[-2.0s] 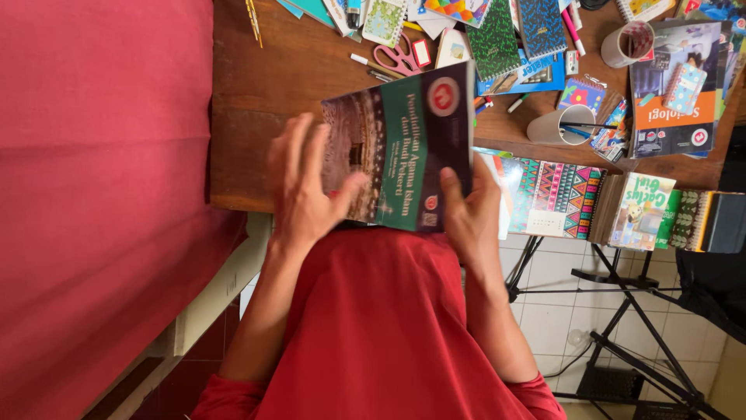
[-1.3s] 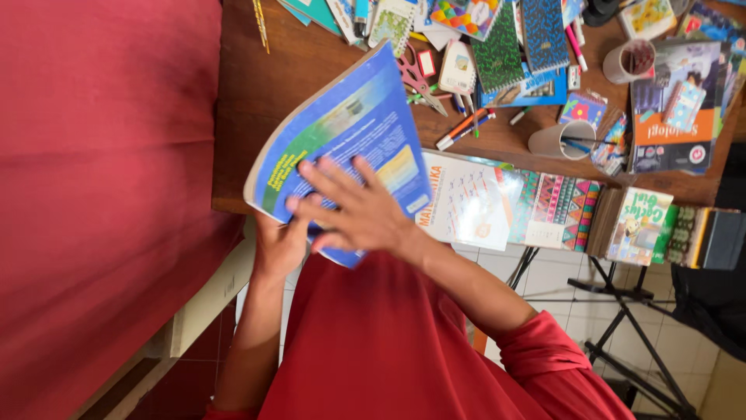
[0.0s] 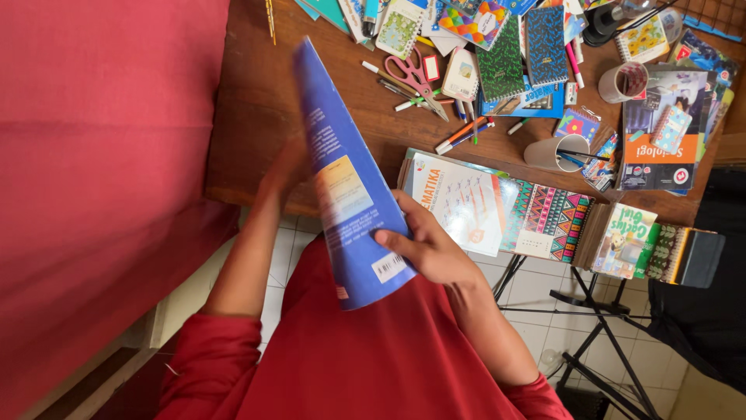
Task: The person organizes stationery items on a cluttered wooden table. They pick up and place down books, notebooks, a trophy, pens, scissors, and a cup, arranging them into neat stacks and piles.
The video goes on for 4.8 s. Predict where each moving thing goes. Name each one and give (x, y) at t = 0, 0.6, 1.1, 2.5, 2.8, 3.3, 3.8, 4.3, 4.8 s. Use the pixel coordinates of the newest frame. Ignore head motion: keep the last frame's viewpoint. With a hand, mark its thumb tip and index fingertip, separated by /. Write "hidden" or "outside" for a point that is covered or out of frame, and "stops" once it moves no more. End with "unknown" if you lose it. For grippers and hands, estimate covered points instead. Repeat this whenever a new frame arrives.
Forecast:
teal and navy textbook with blue back cover: (350, 187) (319, 156) (337, 153) (298, 185) (282, 183) (329, 167) (326, 169) (323, 170) (319, 174)
left hand: (329, 141)/(327, 143) (332, 194)/(302, 134) (243, 155)/(240, 139) (285, 206)/(281, 193) (295, 200)/(285, 185) (298, 192)/(278, 174) (300, 208)/(266, 185) (300, 209)/(263, 186) (285, 69)/(254, 50)
right hand: (377, 237)/(367, 205) (341, 225)/(337, 198) (382, 203)/(379, 175) (359, 219)/(365, 182) (346, 242)/(327, 201) (371, 193)/(390, 175) (354, 210)/(369, 184) (347, 221)/(350, 196) (347, 209)/(352, 186)

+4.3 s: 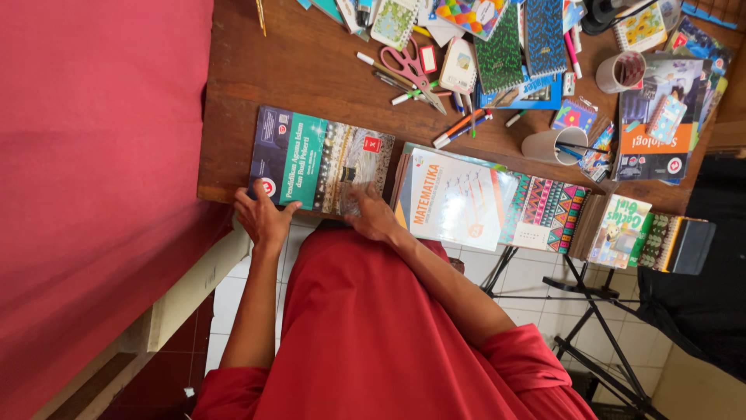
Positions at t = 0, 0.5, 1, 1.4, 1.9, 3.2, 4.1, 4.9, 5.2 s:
gold winged trophy with black base: (260, 14) (260, 14) outside outside (394, 53) (543, 158) (649, 289) (279, 419) (262, 402)
left hand: (298, 205)/(260, 182) (281, 60)/(248, 40) outside (259, 36)/(265, 32) (309, 140)/(298, 140) (471, 200)/(463, 175) (459, 210)/(398, 180) (330, 318)/(280, 336) (333, 293)/(278, 308)
right hand: (346, 217)/(349, 191) (347, 205)/(351, 180) (341, 194)/(345, 171) (342, 184)/(345, 165) (423, 140)/(423, 90) (507, 167)/(516, 155) (466, 212)/(475, 185) (371, 303)/(323, 320) (346, 291)/(304, 285)

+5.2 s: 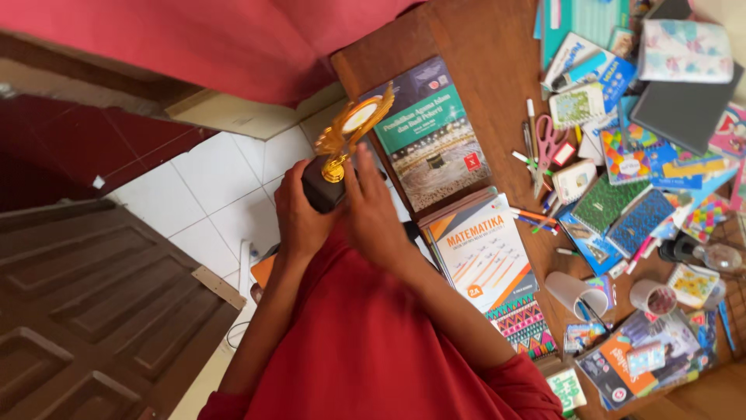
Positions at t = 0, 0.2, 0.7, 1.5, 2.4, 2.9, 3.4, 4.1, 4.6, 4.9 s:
gold winged trophy with black base: (338, 154) (339, 126) (382, 131) (418, 103) (498, 148) (480, 128) (488, 110) (528, 139) (529, 127) (516, 130)
large red cloth: (221, 41) (221, 41) (221, 41) (221, 41) outside outside stops
left hand: (344, 196)/(304, 159) (342, 180)/(302, 141) (363, 166)/(345, 125) (401, 160)/(402, 131) (213, 37)/(193, 41) (228, 105)/(223, 109) (465, 125)/(480, 90) (472, 181)/(490, 130) (477, 161)/(495, 137) (485, 160)/(495, 140)
right hand: (361, 203)/(348, 161) (354, 216)/(336, 188) (356, 175)/(364, 138) (404, 148)/(412, 132) (468, 173)/(474, 171) (451, 154)/(459, 152) (446, 145)/(460, 142) (475, 177)/(509, 163) (505, 193)/(507, 184) (463, 194)/(514, 179)

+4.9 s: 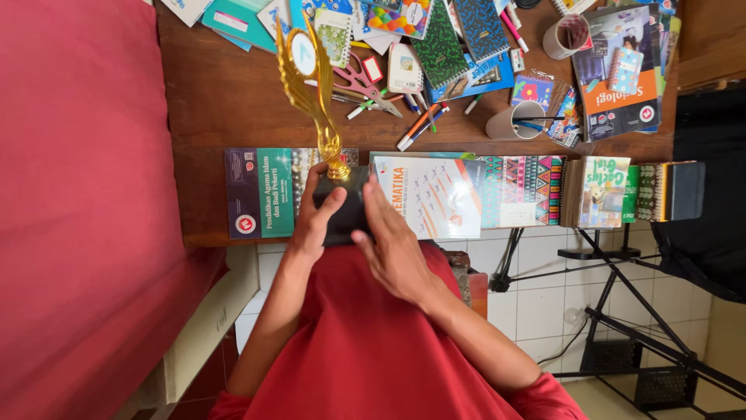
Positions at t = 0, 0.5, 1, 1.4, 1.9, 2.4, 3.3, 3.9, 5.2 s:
gold winged trophy with black base: (331, 148) (432, 176) (490, 196) (538, 191) (533, 217) (569, 205) (573, 169) (599, 150) outside
left hand: (342, 194)/(335, 164) (417, 242)/(405, 193) (469, 247)/(462, 202) (517, 231)/(525, 181) (542, 215)/(537, 208) (553, 250)/(535, 205) (574, 216)/(553, 173) (592, 183)/(579, 166) outside/(720, 136)
right hand: (359, 236)/(365, 191) (417, 164)/(438, 131) (493, 177)/(491, 154) (514, 214)/(512, 192) (528, 243)/(521, 226) (560, 223)/(550, 210) (563, 191)/(559, 185) (592, 205)/(590, 171) outside/(737, 146)

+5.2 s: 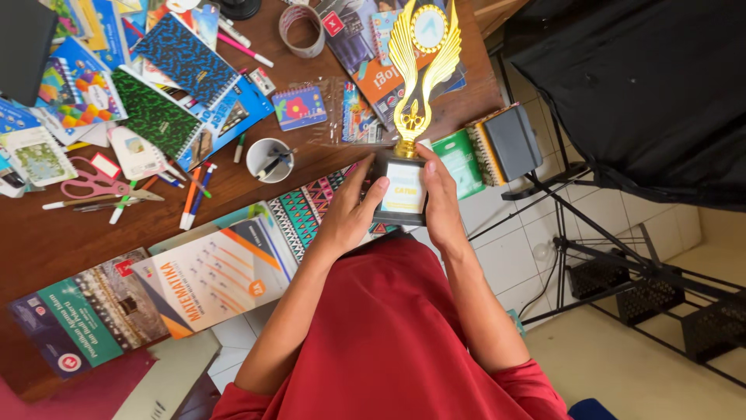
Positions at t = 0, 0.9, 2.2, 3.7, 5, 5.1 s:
gold winged trophy with black base: (411, 120) (445, 61) outside hidden hidden hidden
left hand: (384, 179)/(373, 154) (420, 127)/(397, 84) (358, 139)/(344, 119) (339, 198)/(330, 183) (217, 180)/(207, 185) (207, 183)/(207, 183)
right hand: (431, 163)/(413, 148) (428, 91)/(425, 82) outside (350, 65)/(350, 62) (278, 250)/(279, 240) (280, 249)/(280, 240)

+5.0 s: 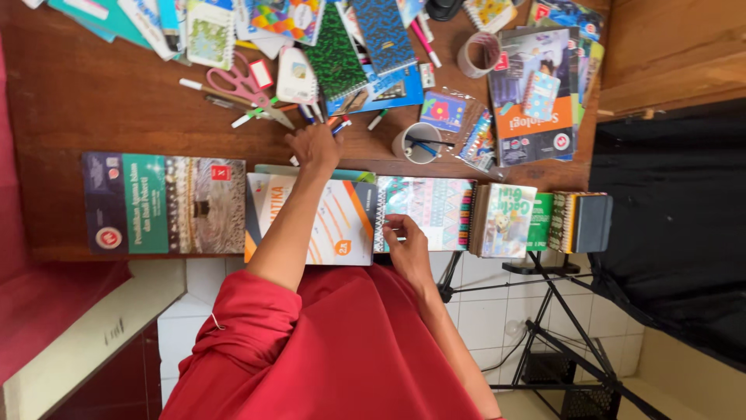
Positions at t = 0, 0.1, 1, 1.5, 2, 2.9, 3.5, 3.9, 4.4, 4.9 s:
green pen: hidden hidden (443, 188) (421, 151) stops
blue and white marker: (307, 113) (307, 113) (307, 113) (307, 113) (307, 113) (298, 114) (357, 151) (413, 183) (412, 152) (412, 152)
left hand: (337, 136)/(323, 135) (327, 134)/(325, 134) (400, 214)/(388, 209) (326, 186)/(318, 182) (315, 111)/(303, 124) (306, 119)/(311, 131) (334, 189)/(333, 192) (370, 218)/(363, 209) (338, 210)/(331, 197) (245, 132)/(241, 133)
right hand: (386, 226)/(387, 217) (390, 226)/(390, 218) (443, 172)/(440, 167) (427, 174)/(427, 161) (377, 214)/(375, 205) (363, 203)/(363, 195) (347, 190)/(357, 161) (410, 185)/(416, 169) (424, 175)/(427, 162) (345, 207)/(342, 200)

